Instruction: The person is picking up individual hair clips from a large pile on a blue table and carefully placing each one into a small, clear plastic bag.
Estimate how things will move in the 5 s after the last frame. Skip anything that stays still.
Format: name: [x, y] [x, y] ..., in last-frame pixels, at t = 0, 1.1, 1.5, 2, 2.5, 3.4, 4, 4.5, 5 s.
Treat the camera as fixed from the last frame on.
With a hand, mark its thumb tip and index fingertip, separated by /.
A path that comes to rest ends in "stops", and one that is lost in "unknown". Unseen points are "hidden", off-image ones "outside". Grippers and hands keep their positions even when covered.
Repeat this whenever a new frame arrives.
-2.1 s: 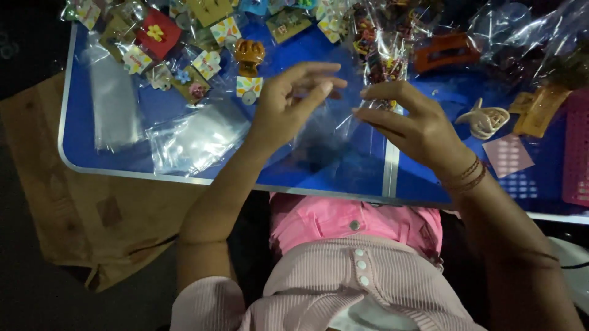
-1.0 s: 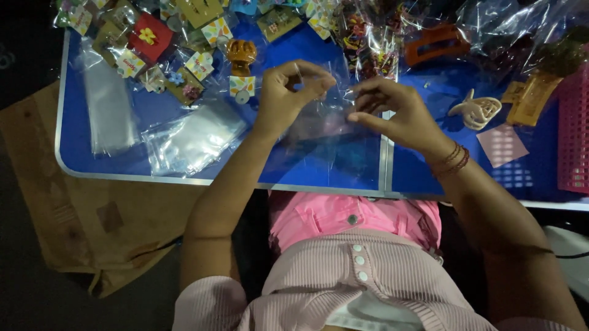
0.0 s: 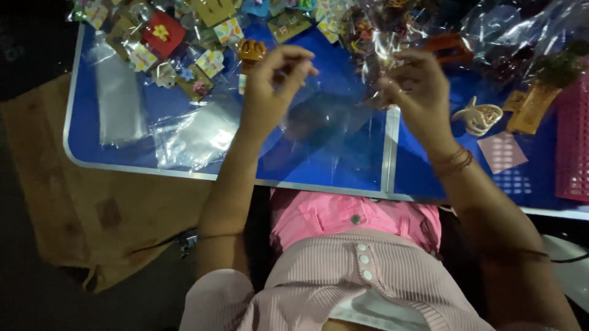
single clear plastic bag: [375, 78] [350, 145] [349, 144] [348, 144] [350, 145] [345, 145] stops
stack of wide clear plastic bags: [198, 136] [212, 127] [221, 124] [208, 136] stops
left hand: [308, 70]/[311, 62] [227, 155]/[196, 114] [234, 151]/[202, 115] [364, 283]/[378, 282] [358, 293]/[370, 295] [148, 115]/[92, 115] [133, 105]/[121, 127] [89, 103]/[93, 127] [170, 121]/[146, 106]
right hand: [378, 87]/[394, 61] [348, 118]/[346, 113] [351, 117]/[348, 113] [352, 122]/[350, 117] [353, 120]/[348, 118] [348, 125]/[346, 121] stops

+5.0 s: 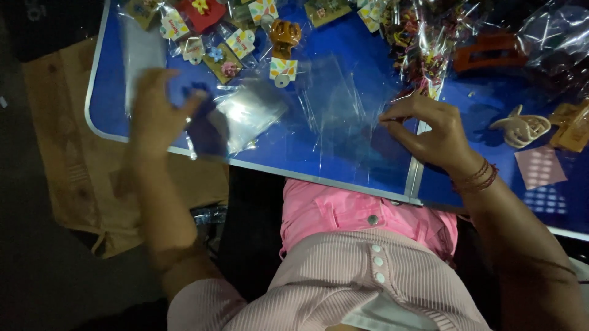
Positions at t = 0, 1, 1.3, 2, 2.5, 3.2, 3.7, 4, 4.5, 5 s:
single clear plastic bag: [377, 145] [378, 146] [375, 144] [370, 140] [365, 140] [359, 131] [391, 144] [363, 149] [369, 129] [381, 146]
stack of wide clear plastic bags: [241, 117] [254, 112] [335, 82] [422, 80] [419, 85] [413, 86] [443, 75] [402, 108] [427, 95] [425, 93]
left hand: [198, 98]/[174, 80] [246, 125]/[228, 106] [339, 108]/[311, 73] [351, 117]/[353, 96] [367, 113]/[378, 97] [359, 96]/[347, 70] [356, 88]/[348, 73] [364, 107]/[354, 85] [336, 88]/[361, 89] [384, 118]/[387, 94]
right hand: [385, 119]/[382, 118] [386, 119]/[382, 116] [379, 128]/[380, 94] [413, 92]/[415, 81] [408, 96]/[417, 72] [411, 95]/[414, 74] [435, 82]/[440, 56] [396, 106]/[405, 87] [416, 96]/[427, 77] [408, 96]/[426, 72]

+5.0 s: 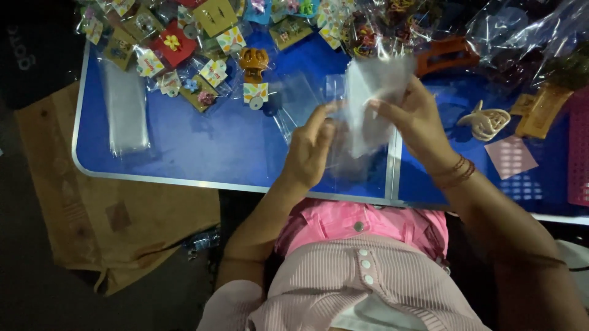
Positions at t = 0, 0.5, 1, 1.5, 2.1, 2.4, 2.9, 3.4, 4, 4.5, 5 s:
single clear plastic bag: [352, 154] [367, 145] [363, 147] [362, 138] [359, 141] [357, 142] [342, 138] [320, 133] [338, 136] [342, 150] [336, 149]
stack of wide clear plastic bags: [375, 103] [236, 99] [196, 136] [204, 145] stops
left hand: [345, 129]/[346, 106] [223, 119]/[217, 105] [184, 142]/[169, 134] [192, 140]/[159, 127] [305, 118]/[304, 109] [284, 108]/[286, 94] [279, 109]/[271, 97] [295, 120]/[283, 110] [323, 149]/[319, 128] [344, 151]/[347, 123] [336, 137]/[332, 117]
right hand: [369, 105]/[383, 81] [367, 115]/[383, 70] [359, 122]/[366, 94] [362, 113]/[366, 91] [357, 118]/[357, 109] [356, 117]/[357, 111] [355, 119]/[354, 112] [345, 137]/[347, 94] [360, 115]/[364, 109] [351, 132]/[358, 115] [349, 128]/[358, 112]

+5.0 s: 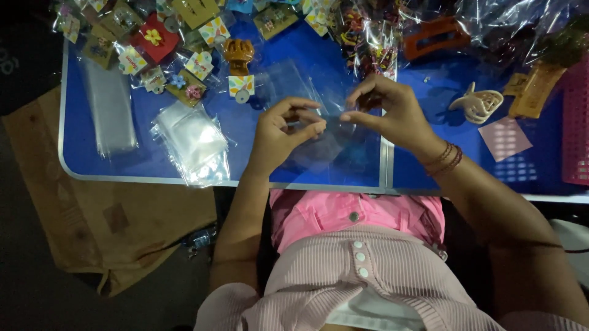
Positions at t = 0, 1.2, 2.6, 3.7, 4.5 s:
single clear plastic bag: [327, 140] [335, 149] [333, 131] [332, 142] [344, 128]
left hand: [326, 127]/[321, 107] [326, 128]/[327, 131] [335, 154]/[337, 108] [337, 149]/[339, 121] [339, 149]/[354, 97]
right hand: [339, 118]/[347, 101] [336, 130]/[337, 124] [342, 149]/[334, 154] [350, 147]/[337, 151] [356, 131]/[352, 125]

